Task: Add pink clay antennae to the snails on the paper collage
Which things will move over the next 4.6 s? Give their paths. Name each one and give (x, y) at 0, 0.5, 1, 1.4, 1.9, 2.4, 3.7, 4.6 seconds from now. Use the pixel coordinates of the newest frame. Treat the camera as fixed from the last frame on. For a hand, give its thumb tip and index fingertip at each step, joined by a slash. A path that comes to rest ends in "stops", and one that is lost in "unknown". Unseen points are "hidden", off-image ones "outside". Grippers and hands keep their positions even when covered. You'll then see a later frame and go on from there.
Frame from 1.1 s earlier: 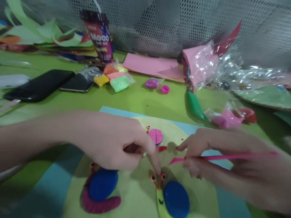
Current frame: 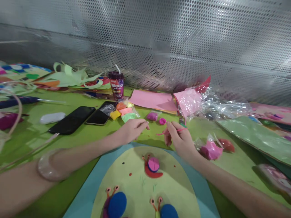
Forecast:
pink clay sculpting tool: (171, 131) (169, 129) (167, 131) (167, 129) (164, 131) (164, 135) (163, 137) (162, 137)
left hand: (148, 126)/(148, 131) (137, 140)/(147, 136) (140, 142)/(146, 145) (138, 143)/(146, 145) (135, 144)/(144, 141) (137, 144)/(144, 144) (131, 144)/(145, 142) (135, 144)/(144, 142)
right hand: (167, 123)/(168, 135) (163, 121)/(164, 132) (162, 123)/(163, 134) (161, 125)/(162, 133) (157, 131)/(159, 135) (155, 135)/(157, 139) (157, 137)/(158, 142) (156, 137)/(158, 143)

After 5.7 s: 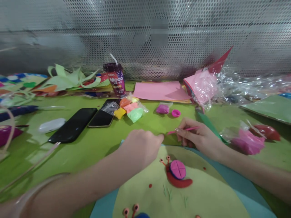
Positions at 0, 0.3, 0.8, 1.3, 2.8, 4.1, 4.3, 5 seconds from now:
pink clay sculpting tool: (182, 131) (180, 132) (182, 132) (183, 129) (186, 126) (184, 127) (185, 127) (188, 125)
left hand: (152, 139)/(160, 137) (153, 141)/(162, 137) (151, 142)/(159, 139) (151, 138)/(156, 139) (158, 144)/(164, 144) (148, 152)/(162, 145) (155, 147)/(162, 145) (163, 142)/(161, 144)
right hand: (175, 130)/(182, 135) (174, 131)/(180, 136) (175, 132)/(182, 137) (176, 127)/(184, 133) (177, 124)/(183, 129) stops

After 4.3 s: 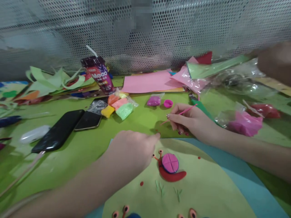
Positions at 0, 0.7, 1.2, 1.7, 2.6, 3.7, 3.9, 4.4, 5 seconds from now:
pink clay sculpting tool: (176, 116) (179, 114) (179, 115) (176, 118) (179, 117) (178, 116) (178, 116) (178, 116) (198, 159)
left hand: (146, 142)/(155, 139) (154, 136)/(154, 137) (157, 144)/(158, 150) (176, 215)/outside (160, 207)/outside unknown
right hand: (167, 116)/(174, 121) (167, 115)/(174, 119) (169, 114)/(176, 119) (168, 116)/(175, 120) (167, 117)/(177, 121) (168, 117)/(177, 121) (168, 117)/(177, 121) (168, 115)/(176, 122) (177, 130)/(202, 179)

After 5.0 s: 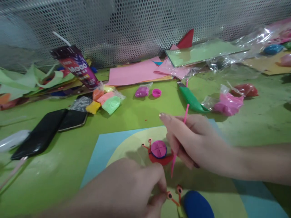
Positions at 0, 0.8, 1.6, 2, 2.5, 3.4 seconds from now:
pink clay sculpting tool: (180, 140) (175, 157) (178, 159) stops
right hand: (159, 115)/(184, 158) (150, 146)/(175, 180) (151, 149)/(179, 187) (150, 148)/(176, 182) (151, 149)/(178, 180) (152, 147)/(180, 178)

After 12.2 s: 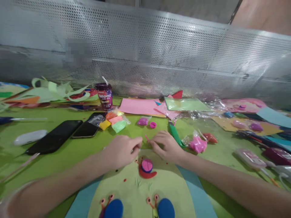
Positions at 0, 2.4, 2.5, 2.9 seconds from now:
pink clay sculpting tool: (156, 144) (150, 149) stops
left hand: (134, 146)/(136, 149) (139, 158)/(138, 162) stops

